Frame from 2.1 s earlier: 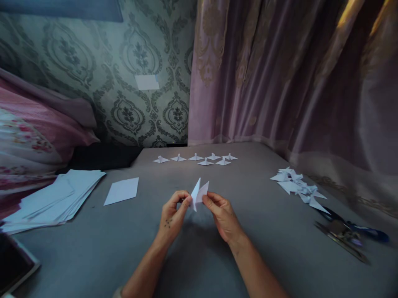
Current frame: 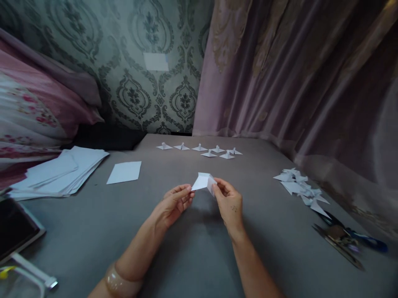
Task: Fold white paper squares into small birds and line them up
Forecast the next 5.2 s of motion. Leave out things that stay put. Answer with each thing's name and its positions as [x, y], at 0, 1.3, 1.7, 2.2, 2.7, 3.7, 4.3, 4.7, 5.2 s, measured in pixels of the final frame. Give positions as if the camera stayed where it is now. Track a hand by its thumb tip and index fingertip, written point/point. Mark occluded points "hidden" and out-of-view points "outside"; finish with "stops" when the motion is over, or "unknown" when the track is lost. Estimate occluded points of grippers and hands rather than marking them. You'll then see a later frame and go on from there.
white folded paper bird: [204, 182] [204, 177] [202, 178] [203, 177] [198, 182] [198, 184] [198, 185] [197, 187] [197, 193]
left hand: [192, 188]/[189, 187] [193, 187]/[193, 186] [192, 186]/[191, 185] [192, 186]/[189, 186] [191, 185]/[190, 179] [191, 188]/[195, 185] [194, 189]/[198, 186] [193, 190]/[197, 188] [196, 193]/[196, 193]
right hand: [214, 184]/[214, 180] [215, 184]/[216, 179] [213, 184]/[213, 180] [214, 184]/[213, 180] [207, 187]/[205, 184] [206, 189]/[201, 185] [205, 190]/[200, 187] [203, 191]/[199, 189] [202, 193]/[198, 193]

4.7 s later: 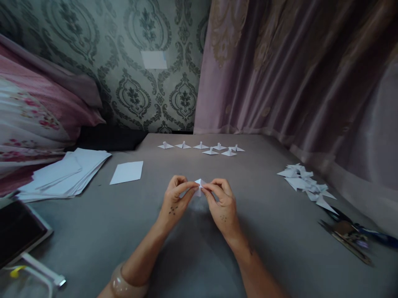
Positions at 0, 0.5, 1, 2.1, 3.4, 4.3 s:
white folded paper bird: [200, 185] [200, 191] [199, 195] [198, 199] [201, 187] [197, 185]

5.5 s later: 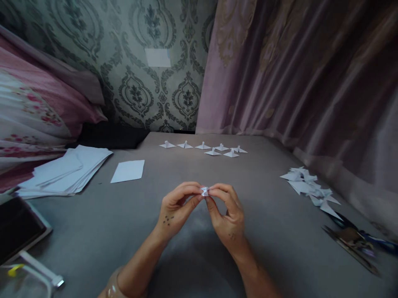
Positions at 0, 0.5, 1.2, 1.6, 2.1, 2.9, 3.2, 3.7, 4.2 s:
white folded paper bird: [205, 192] [205, 191] [205, 190] [206, 190] [205, 191] [202, 199] [202, 201] [202, 205] [201, 194]
right hand: [210, 198]/[207, 194] [210, 197]/[207, 194] [208, 196]/[207, 194] [208, 195]/[208, 195] [208, 195]/[207, 195] [206, 193]/[206, 189] [204, 193]/[205, 188] [207, 191]/[204, 194] [209, 186]/[201, 194]

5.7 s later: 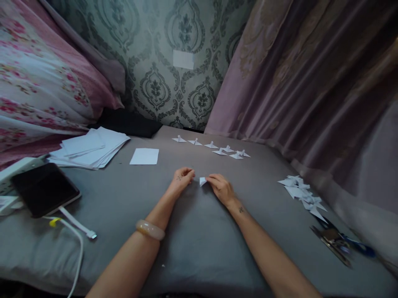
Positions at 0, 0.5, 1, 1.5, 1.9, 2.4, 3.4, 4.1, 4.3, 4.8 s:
white folded paper bird: [203, 181] [206, 185] [206, 185] [207, 183] [207, 183] [206, 182] [208, 179] [207, 177] [211, 174] [212, 185]
left hand: [195, 171]/[197, 174] [201, 186]/[205, 183] [203, 183]/[204, 183] [205, 180]/[203, 183] [204, 177]/[201, 182] [203, 180]/[202, 183] [203, 188]/[206, 187] [206, 178]/[206, 184] [207, 172]/[210, 177] [212, 180]/[210, 184]
right hand: [210, 182]/[204, 180] [212, 188]/[208, 183] [211, 182]/[208, 183] [211, 182]/[210, 183] [211, 181]/[209, 184] [210, 181]/[210, 184] [214, 187]/[206, 182] [219, 183]/[215, 179] [217, 177]/[212, 178] [215, 183]/[212, 188]

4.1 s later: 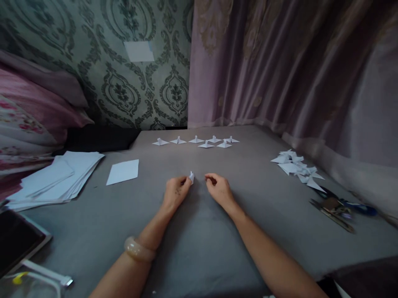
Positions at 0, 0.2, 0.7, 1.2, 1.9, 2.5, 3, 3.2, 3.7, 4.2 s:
white folded paper bird: [192, 178] [194, 174] [199, 185] [196, 188] stops
left hand: [190, 180]/[193, 186] [189, 174]/[195, 177] [196, 180]/[197, 185] [192, 186]/[194, 185] [191, 185]/[194, 188] [190, 185]/[192, 187] [190, 185]/[192, 187] [190, 185]/[191, 188] [191, 189]/[196, 190] [186, 195]/[192, 196]
right hand: [206, 180]/[202, 177] [201, 176]/[198, 177] [201, 183]/[199, 189] [203, 186]/[198, 185] [202, 187]/[198, 187] [200, 185]/[199, 186] [200, 184]/[200, 186] [199, 184]/[200, 186] [200, 186]/[196, 187] [205, 193]/[198, 190]

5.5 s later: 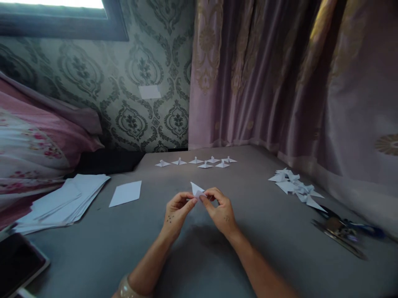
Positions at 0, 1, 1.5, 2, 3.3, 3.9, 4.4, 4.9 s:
white folded paper bird: [197, 190] [199, 199] [198, 201] [198, 197] [199, 200] [195, 196] stops
right hand: [202, 197]/[202, 197] [202, 199]/[200, 198] [200, 201]/[199, 201] [197, 205]/[196, 199] [200, 198]/[200, 197] [197, 200]/[197, 199] stops

